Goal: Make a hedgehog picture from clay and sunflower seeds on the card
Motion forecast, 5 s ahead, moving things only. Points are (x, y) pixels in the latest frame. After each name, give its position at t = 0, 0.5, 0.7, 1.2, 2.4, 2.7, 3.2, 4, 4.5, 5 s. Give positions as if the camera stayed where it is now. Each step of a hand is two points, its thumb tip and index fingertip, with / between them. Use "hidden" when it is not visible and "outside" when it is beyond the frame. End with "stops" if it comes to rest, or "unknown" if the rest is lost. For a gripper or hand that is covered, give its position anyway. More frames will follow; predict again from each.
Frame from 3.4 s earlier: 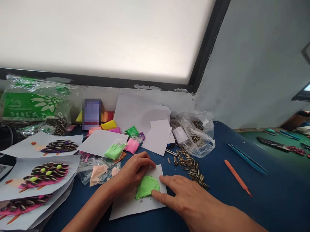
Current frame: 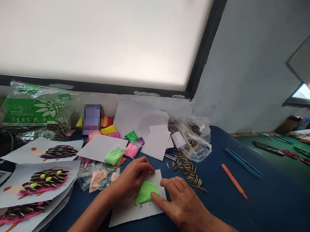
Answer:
left hand: (149, 168)/(155, 175) (150, 168)/(155, 175) (150, 168)/(155, 175) (150, 169)/(155, 174) (144, 164)/(151, 164) (143, 166)/(150, 164) (141, 161)/(148, 159) stops
right hand: (162, 205)/(152, 192) (163, 202)/(155, 189) (170, 197)/(154, 189) (166, 196)/(152, 184) (161, 189)/(148, 182) (158, 187)/(142, 183) (156, 185)/(142, 186) (153, 190)/(137, 191) (156, 185)/(141, 184) (158, 186)/(140, 183)

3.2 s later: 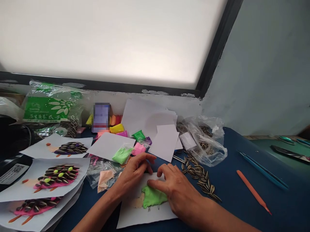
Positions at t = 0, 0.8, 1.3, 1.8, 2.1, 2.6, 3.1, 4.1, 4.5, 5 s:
right hand: (165, 188)/(150, 188) (161, 194)/(145, 194) (164, 189)/(149, 187) (166, 189)/(148, 185) (164, 188)/(147, 188) (168, 187)/(151, 184) (165, 193)/(152, 186) (153, 207)/(146, 194) (155, 210)/(147, 193) (160, 204)/(151, 193)

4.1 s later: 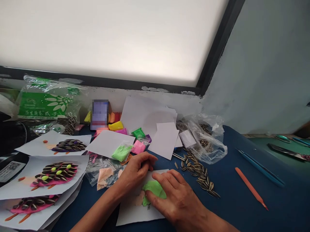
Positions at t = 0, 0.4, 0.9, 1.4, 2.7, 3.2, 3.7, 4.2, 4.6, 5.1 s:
right hand: (153, 204)/(146, 192) (156, 207)/(147, 191) (160, 201)/(151, 191) (165, 198)/(155, 187) (164, 192)/(154, 182) (157, 204)/(148, 187) (163, 194)/(155, 186) (173, 186)/(157, 183) (170, 189)/(157, 184) (168, 203)/(159, 190)

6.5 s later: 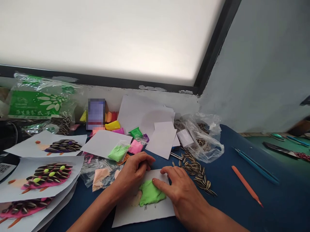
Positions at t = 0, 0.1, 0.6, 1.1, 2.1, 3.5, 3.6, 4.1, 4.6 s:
right hand: (170, 189)/(153, 184) (169, 188)/(153, 182) (163, 186)/(153, 181) (169, 188)/(157, 182) (167, 203)/(159, 196) (173, 194)/(158, 185) (172, 194)/(158, 186) (178, 192)/(160, 183) (173, 190)/(156, 181)

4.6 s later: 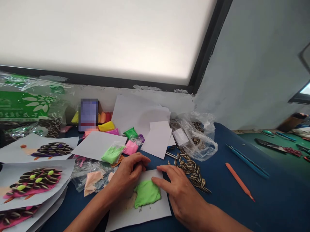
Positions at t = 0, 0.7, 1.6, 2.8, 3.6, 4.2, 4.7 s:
left hand: (142, 164)/(150, 165) (142, 164)/(150, 165) (140, 160)/(148, 158) (138, 179)/(143, 179) (143, 172)/(142, 176) stops
right hand: (169, 189)/(151, 181) (161, 185)/(145, 180) (155, 189)/(140, 190) (160, 179)/(155, 183) (161, 179)/(150, 181) (161, 183)/(149, 185) (157, 187)/(143, 186)

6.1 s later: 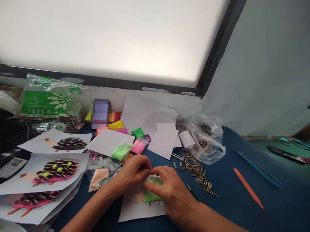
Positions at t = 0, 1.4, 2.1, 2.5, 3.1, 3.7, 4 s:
right hand: (159, 189)/(144, 187) (157, 200)/(152, 182) (156, 200)/(154, 181) (170, 184)/(155, 176) (166, 182)/(149, 180) (160, 186)/(146, 186) (160, 189)/(143, 185)

